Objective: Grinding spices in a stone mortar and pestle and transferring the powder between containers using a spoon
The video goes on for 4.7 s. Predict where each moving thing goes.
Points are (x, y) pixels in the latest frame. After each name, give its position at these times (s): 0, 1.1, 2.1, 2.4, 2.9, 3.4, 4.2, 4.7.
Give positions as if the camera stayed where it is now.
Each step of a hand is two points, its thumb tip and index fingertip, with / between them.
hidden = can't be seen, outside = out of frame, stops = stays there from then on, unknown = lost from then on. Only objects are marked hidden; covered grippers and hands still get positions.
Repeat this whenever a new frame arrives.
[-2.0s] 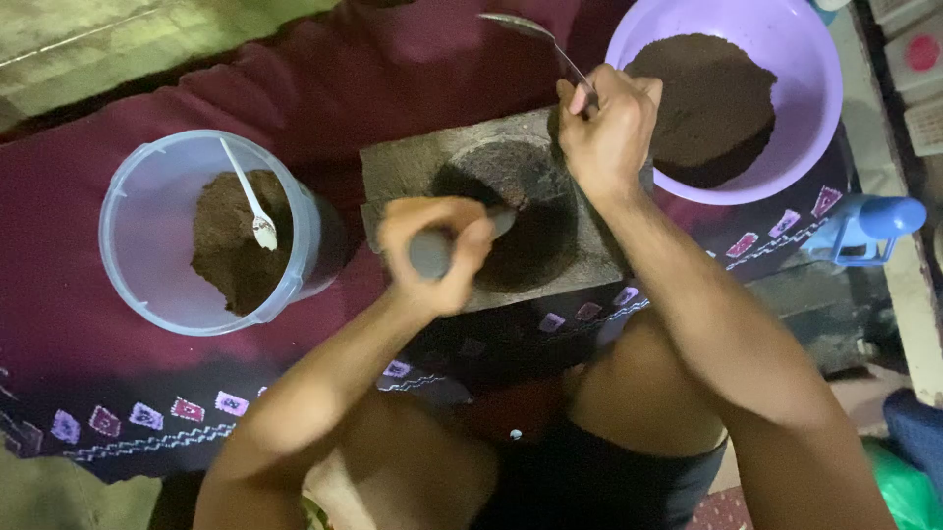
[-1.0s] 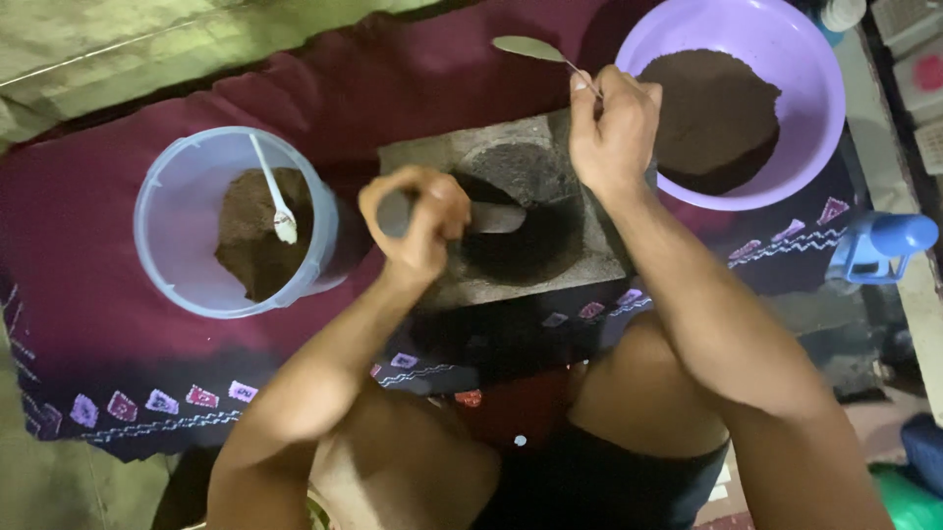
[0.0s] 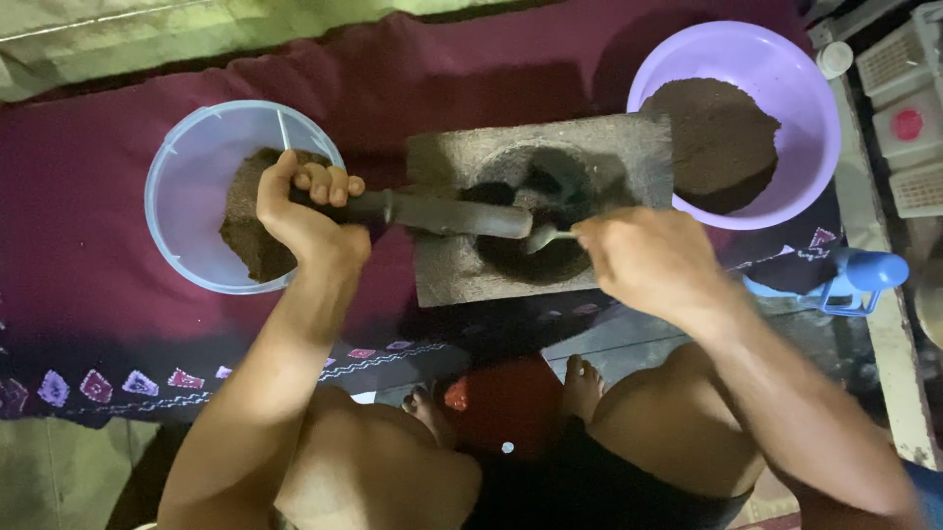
dark cylindrical pestle: (410, 211) (409, 210) (407, 208) (407, 203) (399, 191) stops
metal spoon: (563, 234) (587, 187) (583, 191) (582, 194) (569, 206) (586, 189) (581, 192) (580, 200)
left hand: (294, 160)/(300, 189) (293, 158)/(298, 189) (285, 159)/(297, 188) (265, 140)/(293, 177) (296, 144)/(296, 161) (301, 152)/(298, 159) stops
right hand: (594, 241)/(595, 258) (614, 215)/(628, 241) (624, 214)/(626, 227) (617, 224)/(612, 235) (598, 228)/(600, 242) (629, 198)/(617, 206) (624, 203)/(623, 221) (623, 207)/(613, 218)

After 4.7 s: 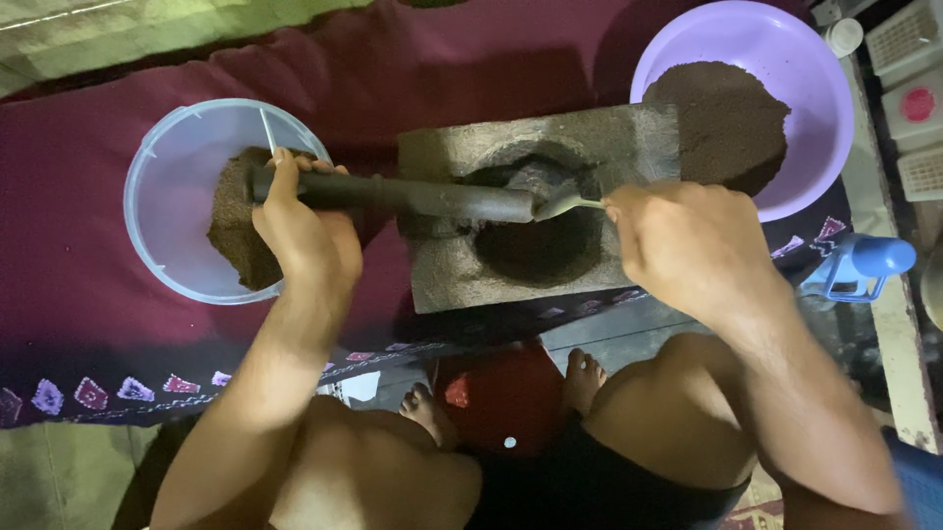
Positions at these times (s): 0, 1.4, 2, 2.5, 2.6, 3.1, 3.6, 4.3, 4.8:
left hand: (287, 156)/(284, 161) (290, 156)/(287, 161) (295, 156)/(299, 162) (296, 158)/(296, 162) (297, 158)/(296, 161) (296, 158)/(299, 163) (297, 158)/(297, 163) (298, 158)/(300, 165) (307, 158)/(308, 162)
right hand: (630, 210)/(619, 221) (638, 212)/(622, 221) (644, 205)/(654, 226) (633, 210)/(645, 216) (637, 207)/(646, 222) (639, 211)/(639, 223) (638, 207)/(649, 232) (626, 213)/(628, 227) (645, 225)/(644, 228)

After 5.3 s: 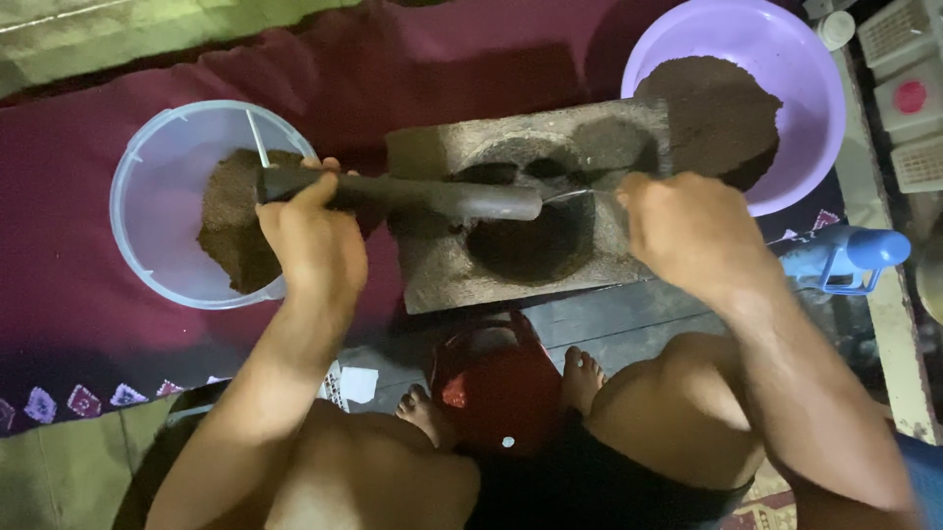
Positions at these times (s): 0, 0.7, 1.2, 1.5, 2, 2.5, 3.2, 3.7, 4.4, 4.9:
dark cylindrical pestle: (398, 194) (401, 193) (418, 217) (401, 217) (374, 239) (371, 247) (372, 252) (390, 250) (381, 250) (379, 251)
metal spoon: (588, 190) (584, 206) (570, 172) (541, 204) (527, 175) (524, 192) (550, 171) (547, 194) (527, 210) (539, 222)
left hand: (329, 164)/(290, 166) (333, 166)/(281, 167) (278, 143)/(310, 183) (223, 146)/(278, 206) (253, 287)/(244, 295) (255, 294)/(258, 304) (284, 310)/(273, 352) (302, 312)/(275, 348) (303, 320)/(308, 342) (305, 318)/(307, 338)
right hand: (640, 220)/(637, 229) (639, 226)/(635, 237) (633, 200)/(618, 177) (593, 207)/(578, 202) (580, 187)/(565, 174) (569, 199)/(557, 189) (599, 182)/(582, 162) (594, 194)/(589, 191) (566, 215)/(580, 219) (588, 233)/(583, 240)

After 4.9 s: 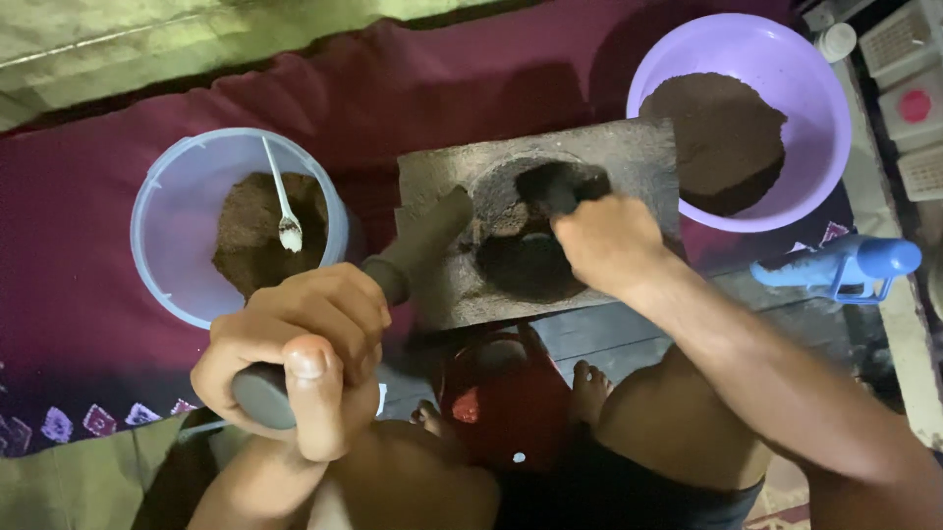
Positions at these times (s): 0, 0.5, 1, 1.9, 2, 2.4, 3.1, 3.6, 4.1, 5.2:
metal spoon: (542, 236) (535, 207) (532, 222) (556, 221) (551, 200) (542, 209) (547, 190) (557, 180) (544, 209) (546, 203)
left hand: (318, 341)/(320, 359) (321, 345)/(322, 363) (319, 339)/(319, 361) (333, 351)/(323, 367) (336, 345)/(325, 378) (339, 345)/(330, 373) (339, 351)/(336, 366) (340, 341)/(338, 362) (348, 347)/(343, 370) (361, 348)/(352, 372)
right hand: (591, 246)/(585, 252) (582, 221)/(573, 201) (583, 228)/(584, 236) (590, 217)/(597, 227) (603, 200)/(584, 188) (592, 210)/(574, 200) (597, 205)/(584, 190) (610, 194)/(596, 179) (589, 207)/(590, 217) (585, 204)/(574, 183)

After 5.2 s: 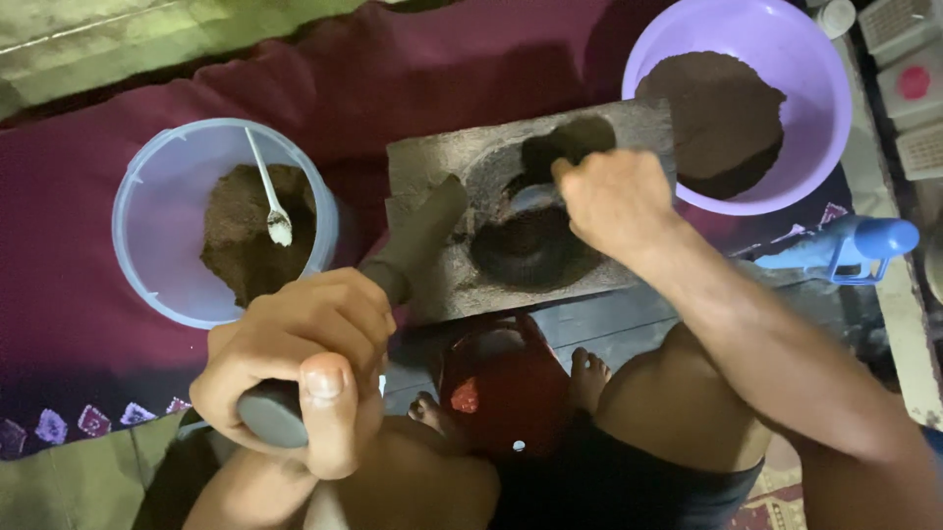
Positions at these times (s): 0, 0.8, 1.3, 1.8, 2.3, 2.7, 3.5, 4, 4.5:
dark cylindrical pestle: (386, 275) (387, 272) (387, 266) (385, 276) (396, 276) (448, 241) (432, 253) (409, 242) (413, 253)
metal spoon: (539, 191) (514, 200) (540, 194) (541, 163) (535, 205) (512, 199) (526, 202) (551, 156) (548, 221)
left hand: (340, 353)/(334, 378) (351, 353)/(347, 389) (344, 351)/(315, 390) (357, 362)/(352, 383) (377, 369)/(366, 387) (405, 262)/(389, 308) (342, 246)/(339, 281) (317, 198)/(319, 252) (341, 205)/(342, 260)
right hand: (580, 192)/(568, 171) (559, 194)/(542, 183) (589, 192)/(585, 188) (600, 181)/(574, 154) (581, 209)/(562, 198) (554, 196)/(547, 191) (561, 207)/(559, 197) (603, 190)/(593, 145) (587, 240)/(585, 204)

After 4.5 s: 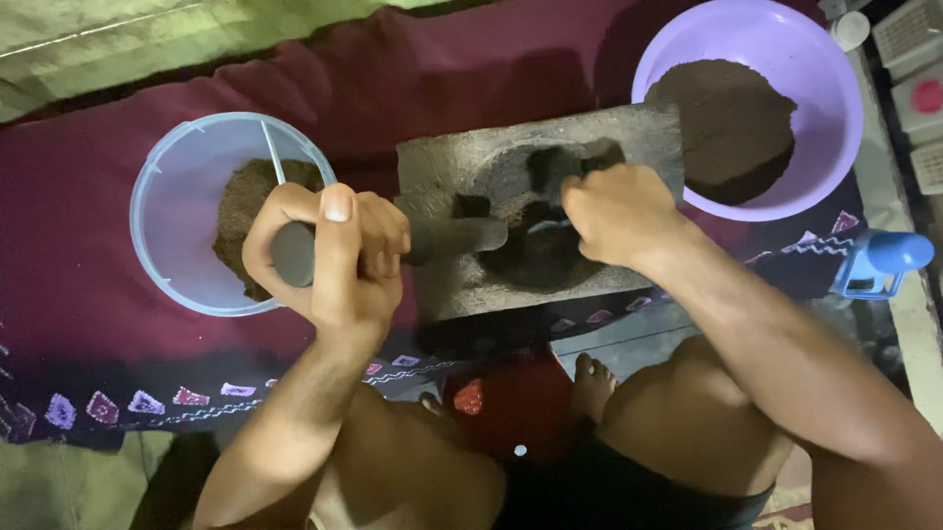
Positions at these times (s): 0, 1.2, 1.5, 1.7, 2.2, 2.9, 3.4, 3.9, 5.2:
dark cylindrical pestle: (418, 240) (414, 256) (413, 249) (421, 254) (420, 249) (428, 251) (426, 252) (423, 253) (486, 225)
metal spoon: (553, 224) (538, 197) (556, 160) (553, 162) (539, 174) (541, 230) (552, 211) (535, 204) (609, 132)
left hand: (350, 190)/(349, 245) (353, 195)/(361, 256) (352, 188)/(358, 251) (361, 195)/(365, 257) (362, 190)/(364, 248) (376, 186)/(377, 250) (368, 185)/(373, 243) (369, 187)/(373, 248) (447, 185)/(435, 210)
right hand: (591, 243)/(590, 207) (583, 220)/(581, 181) (598, 199)/(607, 142) (597, 178)/(596, 149) (582, 198)/(571, 161) (586, 247)/(589, 220) (593, 216)/(593, 201) (581, 223)/(580, 198) (670, 157)/(660, 148)

